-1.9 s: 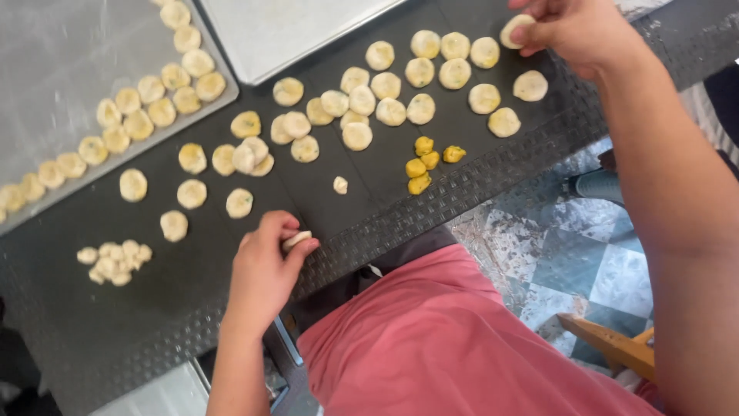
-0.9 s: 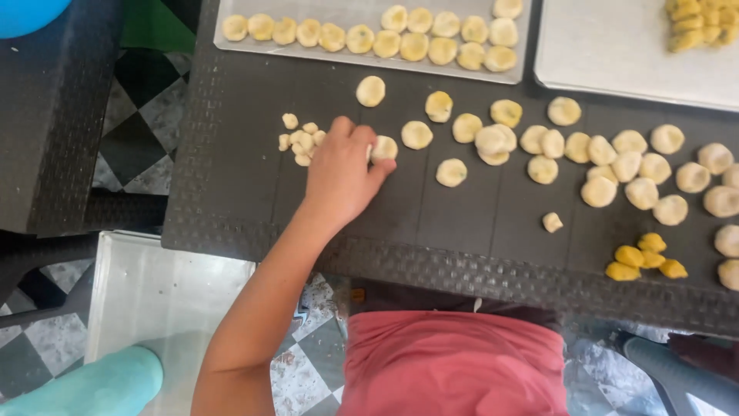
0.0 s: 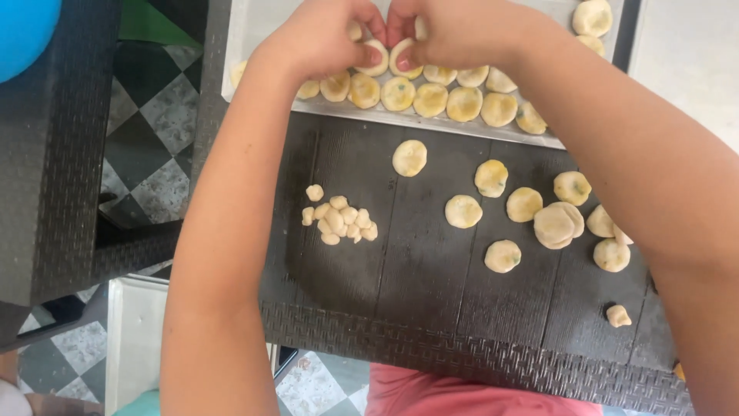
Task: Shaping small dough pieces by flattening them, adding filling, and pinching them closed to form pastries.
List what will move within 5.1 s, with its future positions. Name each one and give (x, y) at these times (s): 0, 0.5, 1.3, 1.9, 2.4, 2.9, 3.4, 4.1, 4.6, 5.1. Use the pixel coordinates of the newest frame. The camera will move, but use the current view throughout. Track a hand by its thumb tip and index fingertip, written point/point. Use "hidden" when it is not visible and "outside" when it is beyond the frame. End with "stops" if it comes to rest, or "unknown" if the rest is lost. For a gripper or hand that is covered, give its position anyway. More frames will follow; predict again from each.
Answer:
pale dough disc: (336, 81) (315, 32) (306, 54) stops
pale dough disc: (461, 35) (373, 20) (336, 56) stops
yellowish dough disc: (410, 158) (410, 158) (410, 158) (370, 146) (245, 40) (248, 48) stops
yellowish dough disc: (491, 178) (491, 178) (491, 178) (437, 142) (273, 42) (276, 48) stops
pale dough disc: (463, 211) (463, 211) (463, 211) (463, 211) (463, 211) (463, 211) (460, 211) (511, 193) (476, 110) (500, 16)
yellowish dough disc: (572, 187) (572, 187) (572, 187) (572, 187) (566, 188) (561, 189) (556, 191) hidden hidden hidden
yellowish dough disc: (524, 205) (524, 205) (524, 205) (524, 205) (524, 205) (524, 205) (524, 205) (521, 207) (498, 122) (510, 45)
pale dough disc: (553, 224) (553, 224) (553, 224) (553, 224) (553, 224) (553, 224) (553, 224) (545, 230) (634, 116) (545, 48)
left hand: (378, 58)/(380, 44) (311, 27)/(291, 37) (358, 104)/(359, 106) (359, 139)/(375, 130) (247, 34)/(236, 35) (247, 34)/(243, 16) (468, 215)/(464, 186) (539, 214)/(515, 193) (512, 128)/(512, 101) (520, 41)/(516, 33)
right hand: (398, 66)/(395, 48) (351, 28)/(358, 26) (416, 87)/(423, 105) (434, 140)/(419, 120) (274, 43)/(278, 37) (304, 35)/(278, 21) (554, 197)/(539, 171) (539, 235)/(551, 211) (626, 130)/(631, 110) (541, 54)/(529, 39)

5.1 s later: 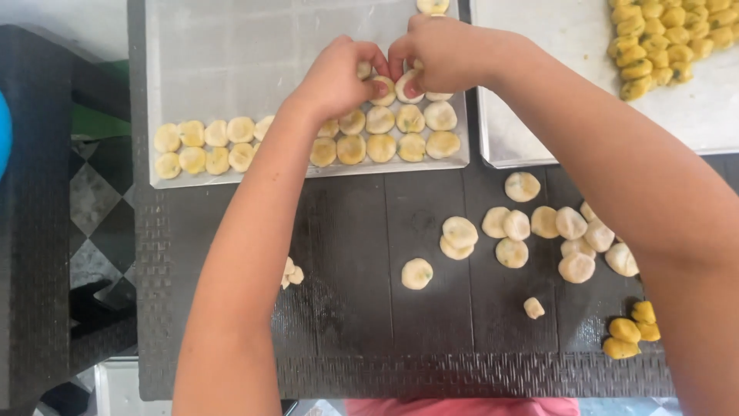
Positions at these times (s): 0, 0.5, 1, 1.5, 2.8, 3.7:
pale dough disc: (364, 70) (311, 75) (322, 98) stops
yellowish dough disc: hidden (349, 64) (346, 95) hidden (355, 100) (355, 100)
pale dough disc: (460, 232) (460, 232) (460, 232) (460, 232) (570, 219) hidden
yellowish dough disc: (456, 247) (456, 247) (456, 247) (456, 247) (456, 247) (270, 148)
pale dough disc: (522, 186) (522, 186) (522, 186) (522, 186) (522, 186) (378, 137)
left hand: (388, 86)/(384, 80) (310, 67)/(314, 53) (328, 94)/(323, 85) (400, 121)/(393, 76) (434, 267)/(430, 261) (264, 146)/(276, 128)
right hand: (405, 93)/(395, 82) (348, 66)/(331, 55) (342, 96)/(340, 89) (419, 116)/(395, 90) (574, 214)/(559, 210) (371, 139)/(372, 119)

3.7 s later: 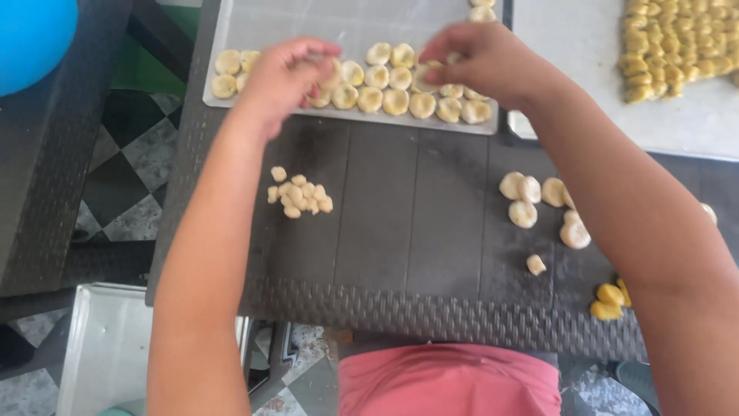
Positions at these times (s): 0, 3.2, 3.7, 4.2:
right hand: (424, 75)/(425, 62) (526, 196)/(526, 205) unknown

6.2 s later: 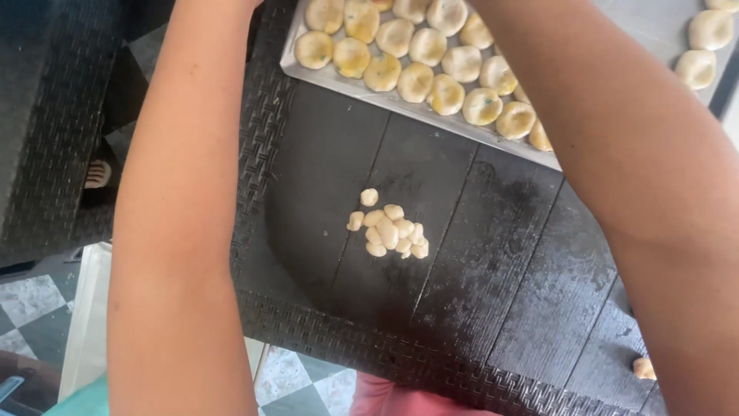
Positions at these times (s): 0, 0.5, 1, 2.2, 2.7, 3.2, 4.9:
pale dough disc: (639, 306) (639, 306) (639, 306) (679, 327) hidden hidden hidden

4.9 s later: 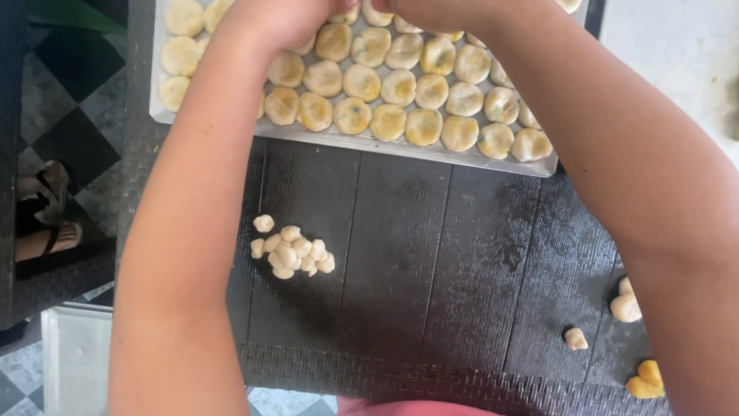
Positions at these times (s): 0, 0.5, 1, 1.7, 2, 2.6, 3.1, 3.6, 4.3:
pale dough disc: (676, 276) (676, 276) (676, 276) (676, 276) (676, 276) (695, 274) hidden hidden hidden
pale dough disc: (687, 279) (687, 279) (687, 279) (687, 279) (687, 279) (687, 279) (726, 287) (252, 80) hidden
pale dough disc: (726, 290) (726, 290) (726, 290) (726, 290) (726, 290) (726, 290) outside (331, 74) hidden

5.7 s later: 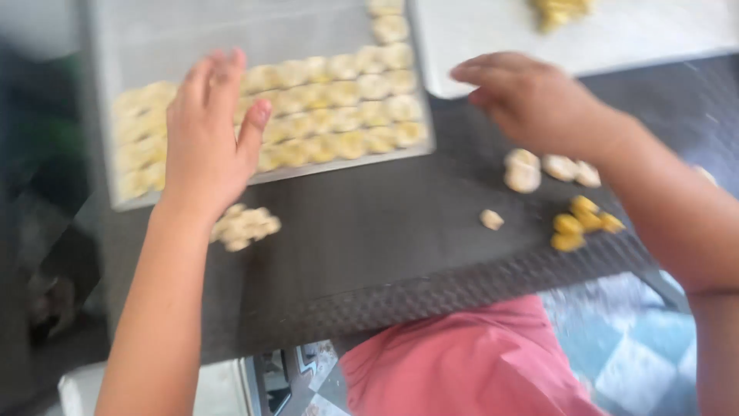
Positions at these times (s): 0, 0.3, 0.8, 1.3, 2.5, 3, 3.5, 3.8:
pale dough disc: (587, 174) (587, 174) (587, 174) (591, 179) (360, 34) (360, 35) (360, 35) hidden
pale dough disc: (626, 149) (626, 149) (625, 159) (629, 168) hidden hidden hidden hidden
left hand: (267, 107)/(249, 66) (533, 176)/(519, 155) (538, 187)/(534, 176) (562, 154)/(564, 149) (340, 40)/(333, 30) (327, 8)/(321, 10) (326, 13)/(325, 12) (360, 65)/(337, 10)
right hand: (481, 99)/(456, 75) (662, 132)/(642, 113) (634, 161)/(631, 144) (608, 184)/(617, 179) (358, 39)/(353, 23) unknown

